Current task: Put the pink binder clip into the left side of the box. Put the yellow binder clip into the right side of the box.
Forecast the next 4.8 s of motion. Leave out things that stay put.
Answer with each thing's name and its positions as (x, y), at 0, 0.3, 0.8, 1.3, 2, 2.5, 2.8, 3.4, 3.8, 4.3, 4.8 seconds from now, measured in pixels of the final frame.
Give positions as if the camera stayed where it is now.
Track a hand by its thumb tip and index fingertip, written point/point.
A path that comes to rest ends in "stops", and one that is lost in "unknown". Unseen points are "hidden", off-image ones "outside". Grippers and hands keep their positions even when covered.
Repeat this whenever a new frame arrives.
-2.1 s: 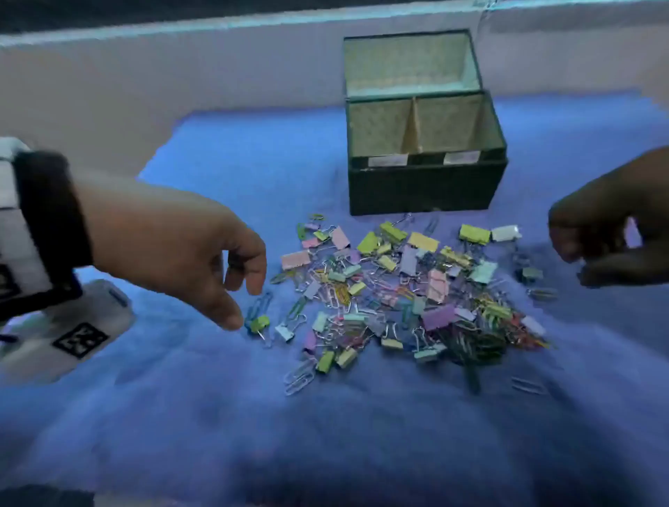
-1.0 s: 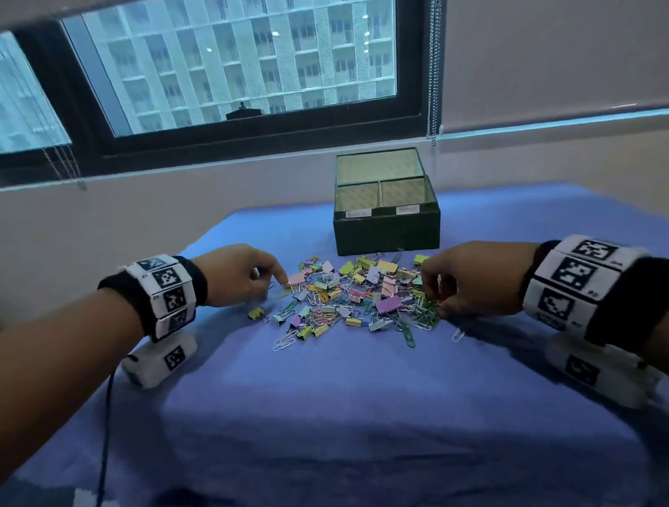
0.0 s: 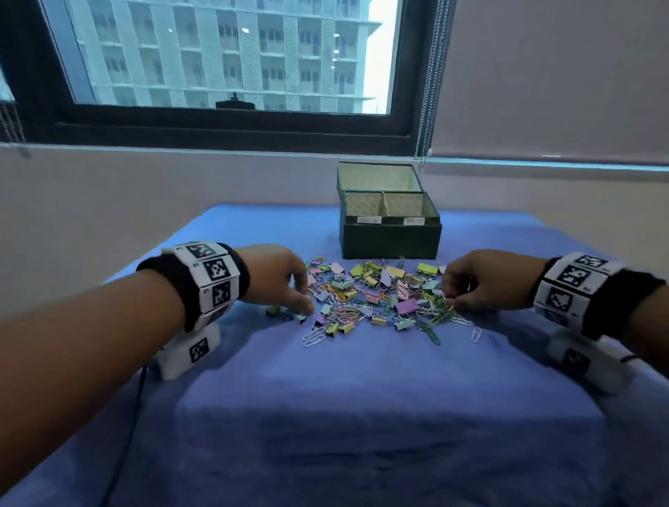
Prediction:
left hand: (315, 302)/(303, 292) (308, 287)/(290, 287) (306, 281)/(300, 286) (396, 190)/(384, 194) (330, 251)/(339, 250) (307, 265)/(320, 250) (290, 246)/(294, 247) (291, 262)/(294, 264) (318, 291)/(310, 278) (310, 277)/(314, 274) (312, 263)/(312, 265)
right hand: (454, 307)/(453, 301) (462, 290)/(461, 292) (459, 253)/(463, 256) (437, 191)/(425, 196) (413, 266)/(413, 271) (395, 235)/(381, 244) (319, 243)/(324, 244) (311, 265)/(319, 256) (332, 263)/(338, 257) (334, 235)/(341, 234) (403, 208)/(413, 194)

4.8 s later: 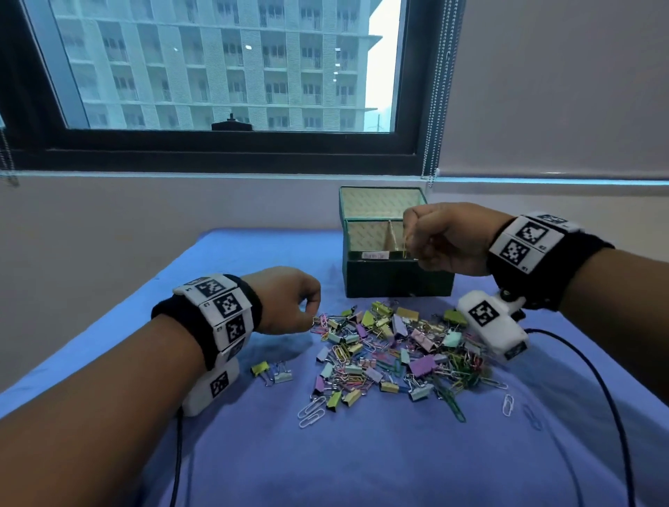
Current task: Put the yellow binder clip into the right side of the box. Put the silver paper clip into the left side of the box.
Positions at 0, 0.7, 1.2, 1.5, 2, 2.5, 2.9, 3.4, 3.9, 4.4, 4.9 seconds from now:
yellow binder clip: (455, 317) (455, 317) (455, 317) (470, 311) hidden hidden hidden (454, 306) stops
left hand: (309, 310)/(309, 314) (317, 304)/(320, 306) (419, 220)/(425, 226) (406, 222)/(427, 220) (321, 323)/(317, 327) (320, 320)/(317, 317) (309, 294)/(323, 303) (321, 329)/(314, 325) (310, 300)/(309, 306) (322, 282)/(313, 286) (426, 235)/(411, 237)
right hand: (413, 248)/(424, 234) (474, 283)/(457, 289) (479, 319)/(461, 312) (481, 315)/(478, 306) (486, 322)/(458, 324) (479, 318)/(464, 322) (482, 313)/(455, 326) (475, 305)/(479, 310) (457, 332)/(442, 324) (460, 334)/(454, 322) (477, 324)/(484, 323)

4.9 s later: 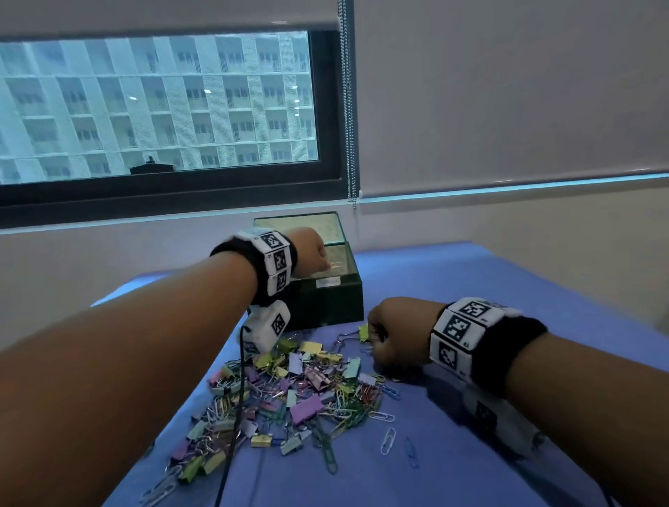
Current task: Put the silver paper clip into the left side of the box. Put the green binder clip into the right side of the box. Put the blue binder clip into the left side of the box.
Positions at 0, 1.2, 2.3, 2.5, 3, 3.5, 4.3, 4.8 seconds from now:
large white paper clip: (159, 494) (159, 494) (178, 425) (182, 413) (255, 307) (314, 263) hidden hidden
left hand: (330, 261)/(318, 265) (225, 406)/(218, 384) (175, 478)/(168, 466) (193, 398)/(174, 408) (259, 300)/(247, 307) (326, 260)/(324, 259) (207, 421)/(222, 390) (217, 408)/(219, 401)
right hand: (379, 351)/(388, 348) (304, 273)/(306, 264) (354, 337)/(338, 319) (364, 335)/(338, 334) (345, 408)/(339, 399) (330, 377)/(325, 366) (334, 293)/(324, 292) (391, 404)/(387, 409)

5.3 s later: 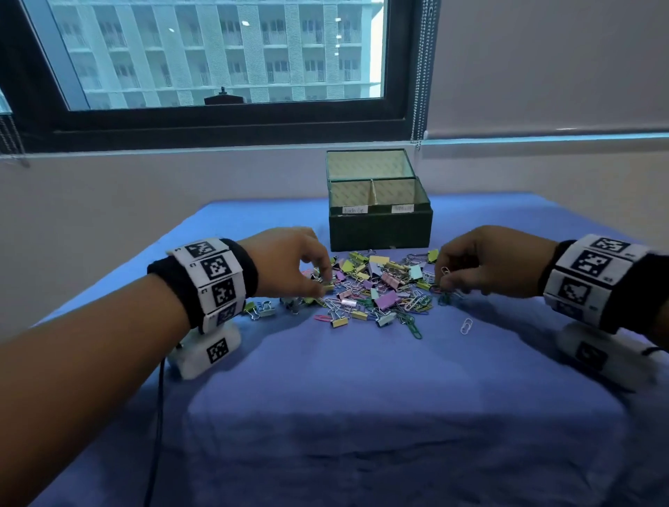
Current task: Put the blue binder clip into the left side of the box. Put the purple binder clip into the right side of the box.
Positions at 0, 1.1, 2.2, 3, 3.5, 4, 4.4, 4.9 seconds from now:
left hand: (329, 292)/(332, 281) (325, 308)/(323, 304) (379, 177)/(377, 185) (304, 302)/(306, 286) (306, 289)/(286, 287) (287, 260)/(303, 257) (273, 264)/(292, 279) (288, 279)/(284, 282)
right hand: (439, 284)/(442, 285) (436, 269)/(444, 271) (465, 275)/(455, 272) (451, 279)/(443, 273) (461, 255)/(468, 250) (451, 255)/(458, 264) (454, 267)/(453, 273) (421, 189)/(424, 193)

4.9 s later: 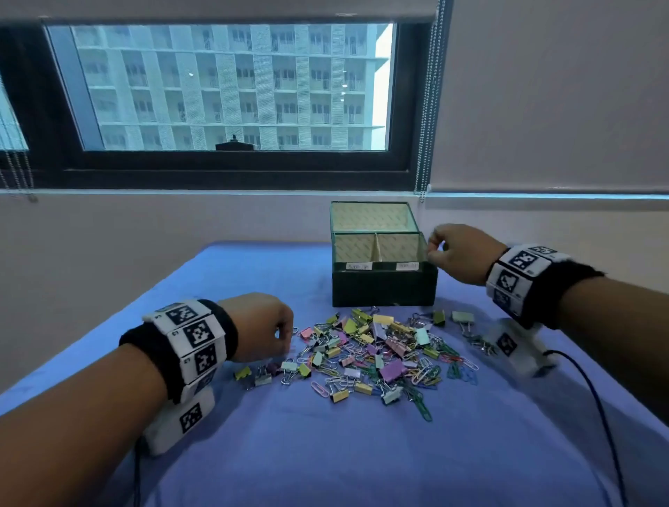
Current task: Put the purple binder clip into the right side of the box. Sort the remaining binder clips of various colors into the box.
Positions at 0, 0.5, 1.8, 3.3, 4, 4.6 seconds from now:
left hand: (287, 341)/(284, 346) (287, 322)/(291, 330) (494, 354)/(475, 339) (316, 355)/(314, 338) (307, 331)/(299, 331) (308, 375)/(301, 362)
right hand: (429, 250)/(431, 254) (397, 227)/(392, 231) (506, 317)/(502, 313) (471, 357)/(478, 351) (410, 237)/(403, 234) (448, 372)/(456, 356)

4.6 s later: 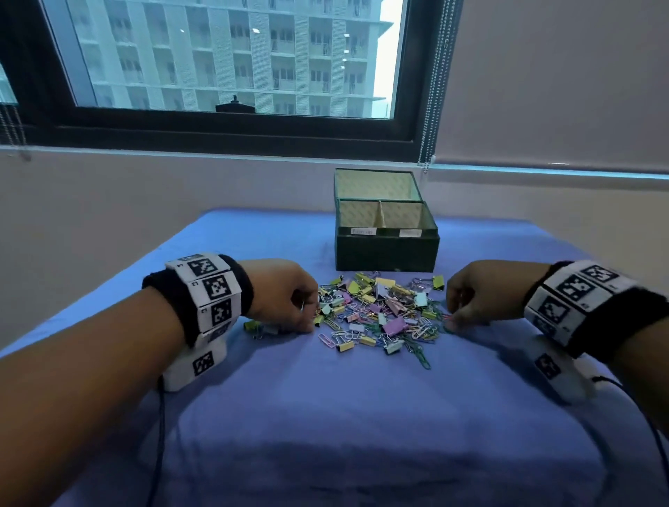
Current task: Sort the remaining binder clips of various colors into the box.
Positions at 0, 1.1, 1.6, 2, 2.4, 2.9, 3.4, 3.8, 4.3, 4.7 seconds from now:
pink paper clip: (327, 341) (327, 341) (327, 341) (327, 341) (324, 342) (399, 208) hidden hidden hidden hidden
left hand: (314, 328)/(308, 316) (337, 286)/(350, 282) (327, 274)/(342, 289) (333, 296)/(340, 304) (326, 346)/(319, 335) (406, 206)/(389, 213) (341, 242)/(340, 240) (311, 289)/(324, 277) (301, 295)/(308, 281) (307, 293)/(298, 290)
right hand: (444, 328)/(452, 315) (431, 308)/(437, 305) (430, 265)/(443, 272) (441, 279)/(438, 279) (442, 305)/(447, 309) (438, 291)/(446, 294) (425, 222)/(426, 229) (371, 213)/(357, 215) (334, 281)/(317, 285) (317, 288)/(317, 279)

